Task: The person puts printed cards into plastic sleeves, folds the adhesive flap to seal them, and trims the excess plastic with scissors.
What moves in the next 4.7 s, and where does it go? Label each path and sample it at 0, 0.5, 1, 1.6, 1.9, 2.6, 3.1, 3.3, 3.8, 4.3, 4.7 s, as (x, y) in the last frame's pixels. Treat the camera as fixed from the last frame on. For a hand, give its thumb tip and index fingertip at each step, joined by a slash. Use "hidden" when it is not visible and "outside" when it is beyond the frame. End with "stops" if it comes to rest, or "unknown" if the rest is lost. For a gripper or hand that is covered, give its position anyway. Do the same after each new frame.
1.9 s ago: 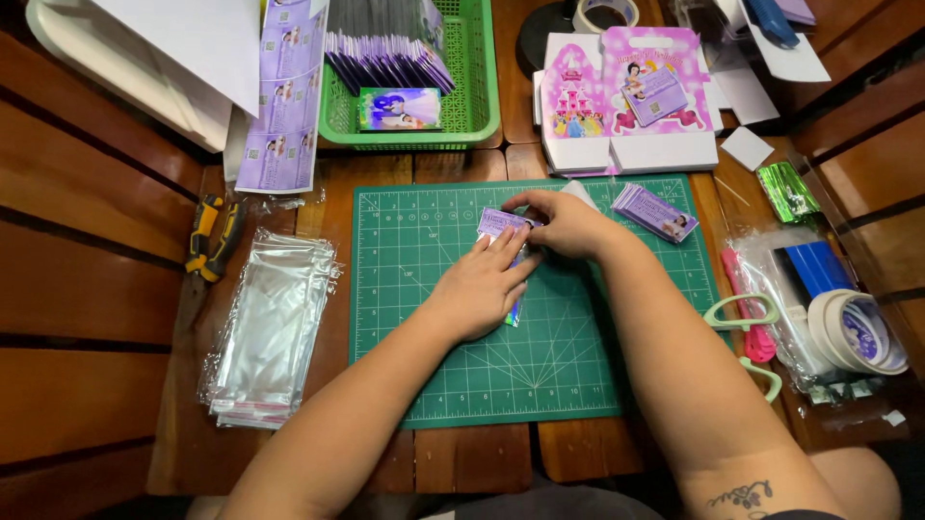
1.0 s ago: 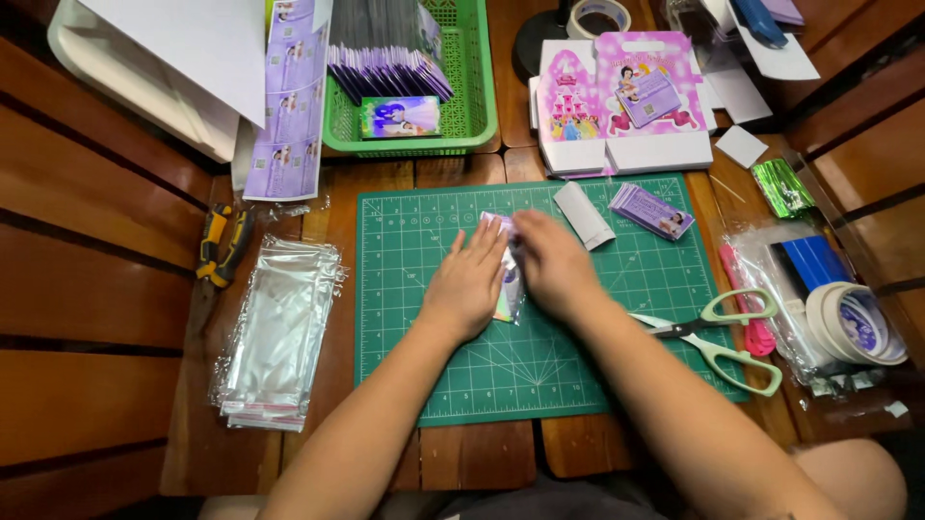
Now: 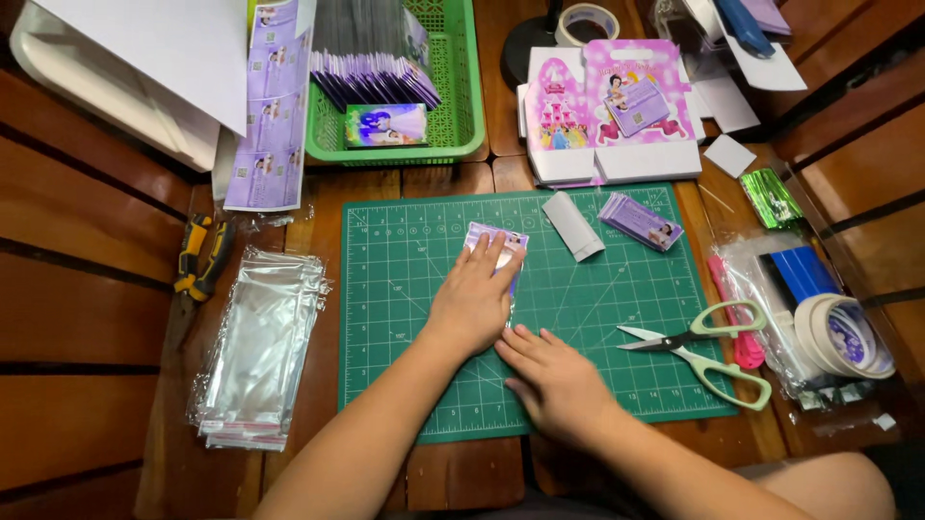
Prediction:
sleeved card with purple header and black back: (493, 274) (490, 276) (489, 273) (492, 245) (455, 210) (458, 264) (462, 70) (446, 35) (415, 50) (414, 41) hidden
left hand: (507, 287)/(522, 248) (522, 301)/(530, 259) (541, 334)/(516, 266) (485, 273)/(454, 218) (403, 244)/(437, 227) (435, 250)/(442, 227) (444, 247)/(454, 230) (455, 250)/(466, 236) (459, 251)/(465, 236) (464, 253)/(467, 237) (465, 257)/(469, 239)
right hand: (510, 379)/(499, 349) (538, 235)/(529, 224) (506, 247)/(509, 230) (511, 228)/(507, 212) (490, 217)/(482, 211) (486, 275)/(489, 252) (477, 84)/(475, 50) (459, 49)/(449, 19) (415, 49)/(424, 16) (401, 40)/(421, 39) (441, 68)/(444, 54)

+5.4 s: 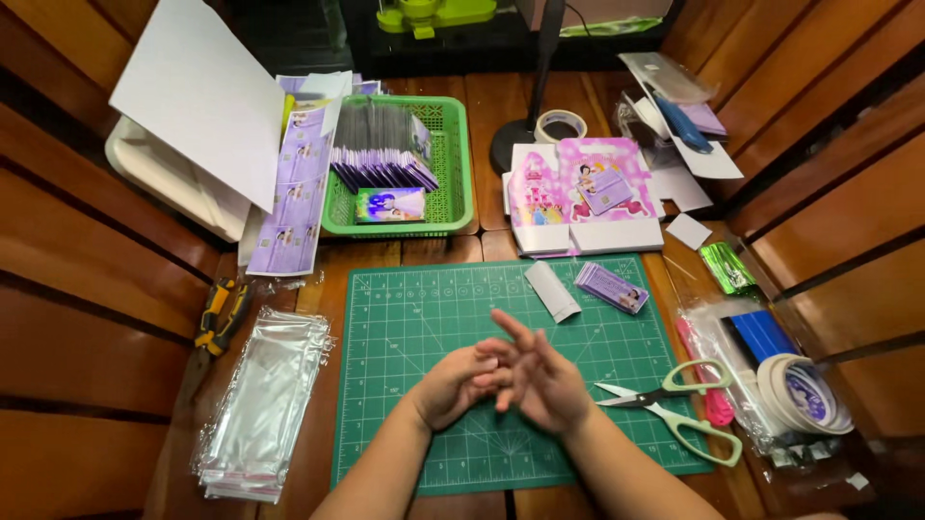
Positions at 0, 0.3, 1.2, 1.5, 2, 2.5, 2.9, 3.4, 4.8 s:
clear plastic sleeve: hidden hidden hidden hidden (267, 374) (265, 376) (251, 383) (230, 384) (499, 350)
left hand: (498, 361)/(520, 357) (525, 389)/(517, 380) (518, 393)/(515, 376) (483, 385)/(467, 379) (289, 355)/(272, 350) (279, 357)/(263, 354) (256, 363)/(229, 364) (217, 360)/(214, 359) (454, 337)/(438, 319)
right hand: (540, 331)/(494, 314) (529, 345)/(477, 342) (528, 348)/(474, 358) (510, 362)/(470, 362) (491, 369)/(469, 352) (490, 373)/(471, 355) (490, 373)/(471, 357) (489, 373)/(471, 358) (561, 316)/(567, 298)

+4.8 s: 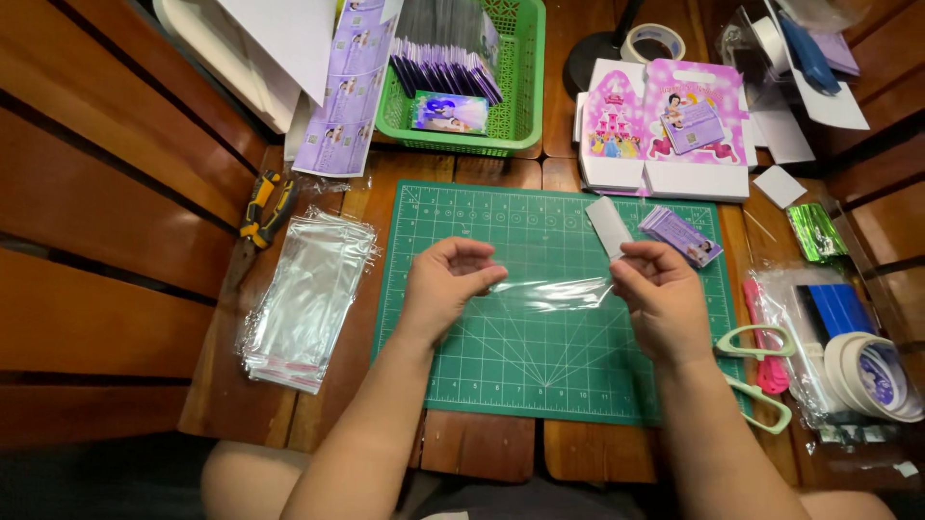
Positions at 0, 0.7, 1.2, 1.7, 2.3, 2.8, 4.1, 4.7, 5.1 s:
clear plastic sleeve: (549, 292) (508, 268) (496, 248) (501, 252) (507, 254) stops
left hand: (507, 271)/(491, 251) (417, 222)/(407, 210) (544, 275)/(547, 261) (575, 285)/(577, 251) (580, 280)/(584, 247) (582, 279)/(585, 246) stops
right hand: (619, 265)/(628, 247) (588, 265)/(593, 256) (578, 279)/(580, 262) (555, 326)/(553, 318) stops

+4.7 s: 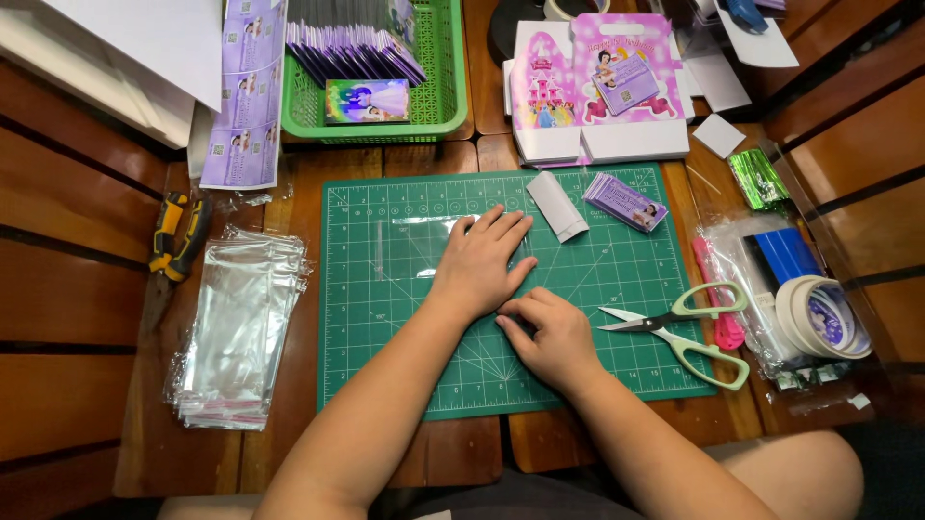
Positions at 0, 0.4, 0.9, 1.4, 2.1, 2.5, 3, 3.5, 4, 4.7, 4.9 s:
stack of purple header cards: (624, 202) (624, 202) (624, 202) (624, 202) (624, 202) (620, 202) (619, 201) (621, 198) (643, 199) stops
left hand: (532, 260)/(530, 220) (532, 258)/(528, 219) (487, 227)/(481, 202) (475, 225)/(471, 204) (473, 229)/(471, 204) stops
right hand: (502, 318)/(503, 314) (502, 318)/(502, 314) (578, 196)/(578, 185) (632, 196)/(636, 192) (632, 188)/(636, 192) (634, 189)/(639, 191) (634, 186)/(639, 188) (616, 214)/(632, 184) (643, 198)/(661, 193) (672, 234)/(625, 163) (661, 217)/(625, 172)

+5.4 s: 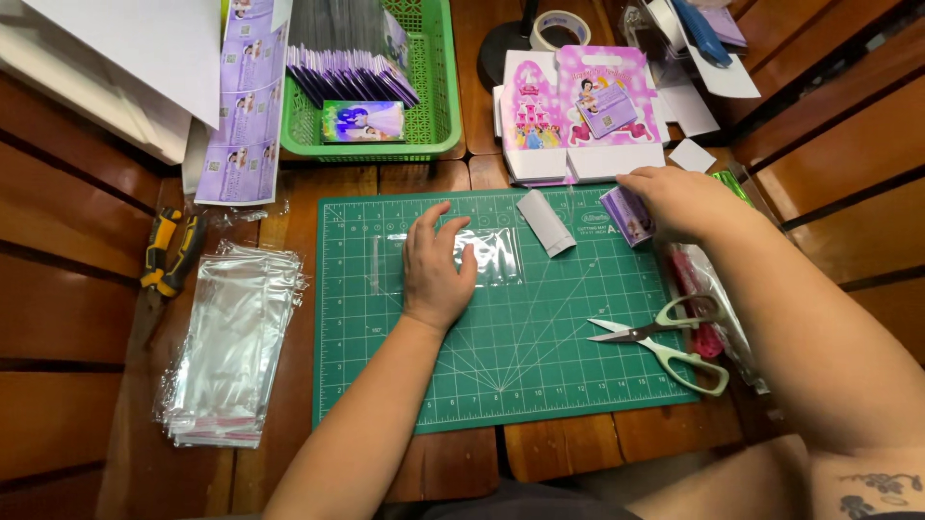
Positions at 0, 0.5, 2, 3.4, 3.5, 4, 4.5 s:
purple printed header card: (630, 214) (641, 209) (510, 298) (518, 308) stops
left hand: (466, 247)/(466, 221) (465, 248)/(465, 221) (508, 274)/(507, 266) (505, 287)/(507, 284) stops
right hand: (666, 244)/(626, 182) (667, 248)/(640, 180) (517, 266)/(519, 263) (512, 285)/(517, 285) stops

